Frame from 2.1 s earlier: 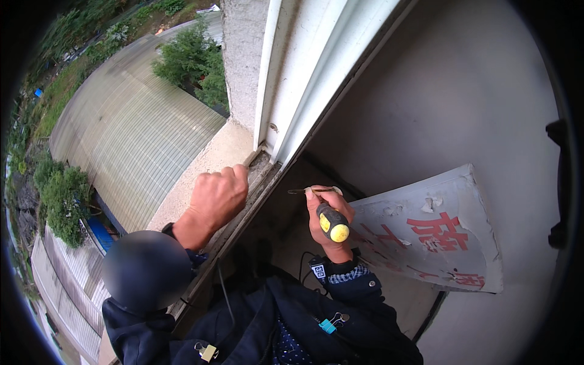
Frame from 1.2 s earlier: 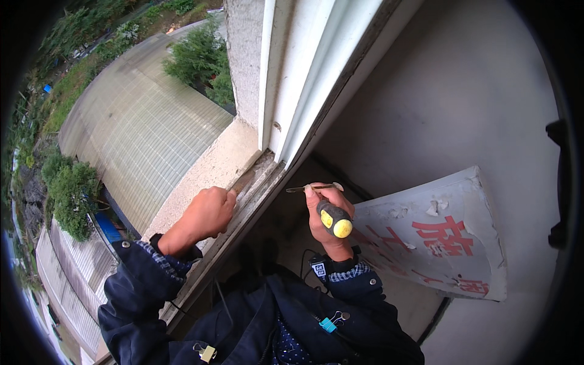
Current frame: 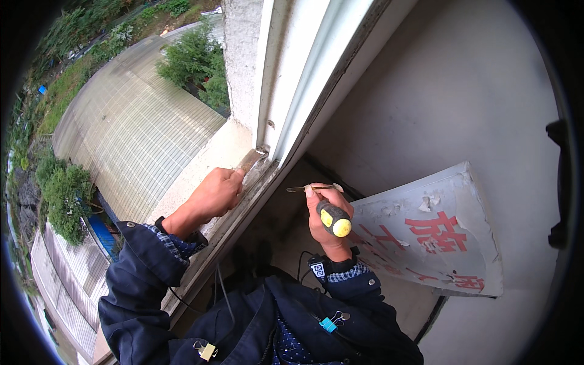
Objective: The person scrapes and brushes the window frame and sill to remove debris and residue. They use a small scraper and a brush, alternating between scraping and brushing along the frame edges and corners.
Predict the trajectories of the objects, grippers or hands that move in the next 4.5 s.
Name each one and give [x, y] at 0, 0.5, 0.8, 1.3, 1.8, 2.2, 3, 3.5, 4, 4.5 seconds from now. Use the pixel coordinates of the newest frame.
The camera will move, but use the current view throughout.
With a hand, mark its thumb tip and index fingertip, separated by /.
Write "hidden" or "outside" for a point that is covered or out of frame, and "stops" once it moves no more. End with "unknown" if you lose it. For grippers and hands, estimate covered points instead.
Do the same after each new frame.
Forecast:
flat steel scraper: [248, 162] [258, 203] [247, 186] [255, 165] [254, 163] [246, 164] [244, 174] [254, 163] [246, 167] [243, 173]
thin brass spoon-tipped scraper: [315, 188] [325, 183] [327, 187] [326, 188] [323, 186] [323, 187] [327, 190] [328, 191] [327, 192] [320, 189]
black and yellow screwdriver: [331, 217] [341, 214] [343, 217] [343, 218] [341, 216] [341, 217] [343, 220] [344, 220] [344, 222] [340, 217]
left hand: [242, 169]/[236, 194] [250, 215]/[234, 221] [238, 195]/[225, 208] [250, 169]/[240, 191] [249, 166]/[243, 188] [240, 171]/[231, 196] [233, 178]/[225, 194] [248, 167]/[236, 185] [238, 173]/[229, 199] [233, 180]/[223, 194]
right hand: [307, 190]/[314, 190] [318, 185]/[324, 187] [319, 190]/[326, 191] [319, 190]/[323, 189] [318, 187]/[321, 186] [316, 189]/[322, 189] [321, 192]/[324, 192] [322, 191]/[325, 190] [320, 195]/[326, 194] [313, 191]/[318, 192]

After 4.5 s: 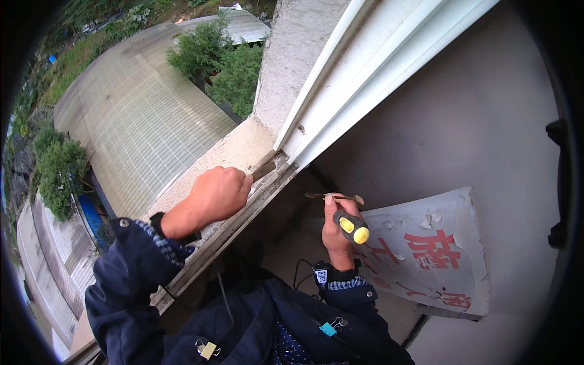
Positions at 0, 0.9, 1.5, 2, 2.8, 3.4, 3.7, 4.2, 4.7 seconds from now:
flat steel scraper: [261, 172] [275, 163] [273, 196] [260, 170] [260, 169] [274, 164] [274, 163] [273, 157] [274, 153]
left hand: [250, 177]/[237, 190] [268, 165]/[256, 182] [260, 200]/[245, 212] [251, 172]/[239, 184] [250, 173]/[238, 186] [268, 167]/[256, 182] [269, 165]/[257, 185] [267, 161]/[253, 184] [264, 159]/[253, 186]

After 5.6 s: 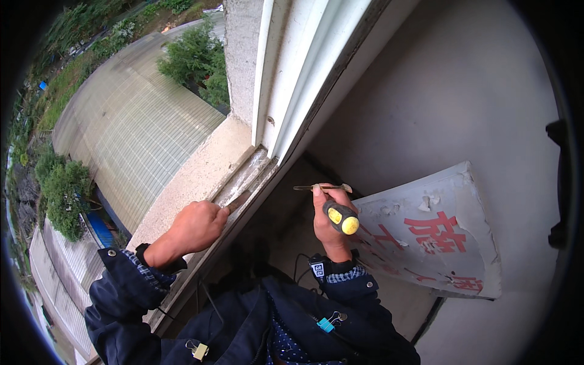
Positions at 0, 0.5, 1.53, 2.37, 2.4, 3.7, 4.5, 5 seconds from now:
flat steel scraper: [237, 202] [261, 176] [261, 174] [267, 227] [267, 227] [295, 201] [308, 197] [304, 199]
thin brass spoon-tipped scraper: [322, 187] [318, 185] [315, 188] [275, 193] [275, 193] [235, 213] [259, 178] [264, 172]
black and yellow screwdriver: [339, 216] [335, 212] [334, 213] [303, 198] [303, 199] [328, 200] [343, 201] [340, 201]
small yellow brush: hidden hidden hidden [278, 236] [278, 236] [290, 234] [301, 226] [300, 228]
left hand: [226, 209]/[217, 223] [254, 179]/[244, 195] [253, 183]/[244, 199] [260, 226]/[253, 223] [260, 226]/[253, 223] [230, 224]/[223, 249] [255, 187]/[252, 206] [255, 177]/[263, 186]
right hand: [315, 189]/[321, 190] [309, 188]/[316, 190] [306, 191]/[309, 191] [267, 204]/[268, 202] [266, 205]/[267, 202] [293, 197]/[290, 202] [309, 193]/[301, 197] [305, 195]/[299, 200]

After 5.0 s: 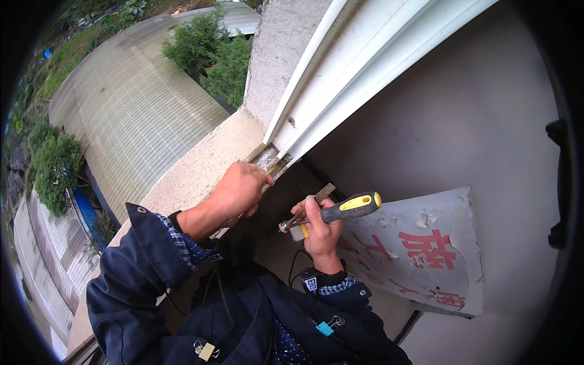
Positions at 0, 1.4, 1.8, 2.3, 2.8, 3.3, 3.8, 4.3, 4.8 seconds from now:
flat steel scraper: [309, 203] [312, 209] [318, 207] [319, 204] [321, 199] [322, 197] [318, 199] [320, 201] [311, 203]
thin brass spoon-tipped scraper: [272, 172] [271, 194] [259, 195] [254, 187] [265, 178] [270, 172] [266, 174] [262, 198] [253, 186]
small yellow brush: [302, 232] [302, 237] [308, 235] [309, 231] [313, 225] [314, 225] [310, 227] stops
left hand: [263, 175]/[268, 185] [261, 199]/[262, 200] [246, 211]/[239, 212] [239, 200]/[239, 211] [256, 187]/[257, 200] [262, 178]/[265, 193] [256, 178]/[260, 196] [247, 213]/[244, 216] [242, 195]/[240, 205]
right hand: [311, 199]/[304, 203] [314, 203]/[306, 206] [320, 202]/[313, 206] [320, 199]/[312, 202] [322, 194]/[314, 197] [323, 193]/[315, 196] [319, 195]/[311, 199] [321, 195]/[313, 200] [310, 200]/[303, 204]

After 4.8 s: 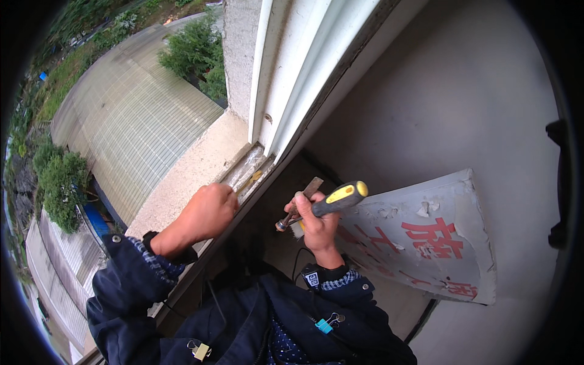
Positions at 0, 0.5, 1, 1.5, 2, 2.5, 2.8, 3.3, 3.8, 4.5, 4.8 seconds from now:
flat steel scraper: [302, 199] [273, 202] [294, 187] [291, 195] [298, 191] [203, 261] hidden hidden hidden hidden outside
thin brass spoon-tipped scraper: [243, 186] [257, 172] [246, 198] [249, 181] [254, 187] [163, 251] [141, 279] [138, 320] [134, 343] [160, 355] outside
black and yellow screwdriver: [333, 202] [296, 194] [325, 185] [322, 194] [334, 198] [225, 253] [183, 293] [171, 327] [139, 318] [162, 350] outside
small yellow brush: [300, 227] [297, 224] [294, 220] [295, 226] [299, 224] hidden hidden hidden [180, 348] [178, 342] [165, 339]
left hand: [232, 196]/[232, 206] [252, 180]/[254, 193] [232, 207]/[235, 221] [239, 188]/[241, 200] [245, 203]/[250, 213] [174, 272]/[187, 269] [153, 299]/[160, 290] [150, 334]/[152, 325] [145, 353]/[151, 347] [165, 363]/[175, 357] outside
right hand: [300, 196]/[295, 200] [267, 200]/[267, 205] [289, 182]/[284, 184] [287, 190]/[281, 193] [296, 193]/[290, 194] [204, 278]/[201, 275] [178, 309]/[179, 306] [175, 342]/[181, 341] [145, 336]/[156, 336] [191, 363]/[189, 352] [144, 340]/[154, 342]

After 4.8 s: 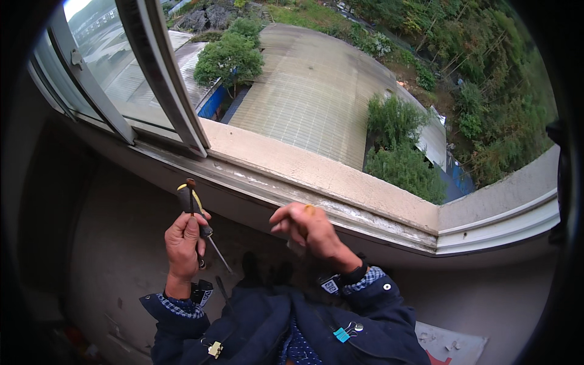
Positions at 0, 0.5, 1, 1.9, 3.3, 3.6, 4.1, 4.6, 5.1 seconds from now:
flat steel scraper: [200, 256] [179, 248] hidden hidden hidden hidden hidden hidden hidden
thin brass spoon-tipped scraper: [192, 205] [177, 201] [186, 197] [189, 210] [156, 203] [161, 201] [178, 207] [200, 213] [197, 214]
black and yellow screwdriver: [200, 220] [181, 215] [186, 210] [186, 221] [153, 214] [157, 212] [172, 217] [193, 221] [192, 222]
small yellow brush: [300, 233] [233, 146] [285, 132] [173, 147] [177, 147] [191, 153] [204, 160] [224, 167] [234, 166]
left hand: [192, 218]/[204, 225] [176, 211]/[185, 218] [183, 207]/[191, 215] [184, 219]/[193, 227] [152, 213]/[161, 219] [157, 212]/[164, 218] [171, 215]/[178, 223] [192, 221]/[197, 230] [192, 223]/[198, 231]
right hand: [290, 209]/[271, 218] [226, 132]/[230, 147] [276, 123]/[284, 135] [184, 160]/[177, 155] [182, 155]/[183, 151] [195, 161]/[196, 160] [214, 174]/[206, 165] [237, 177]/[231, 173] [247, 173]/[239, 168]

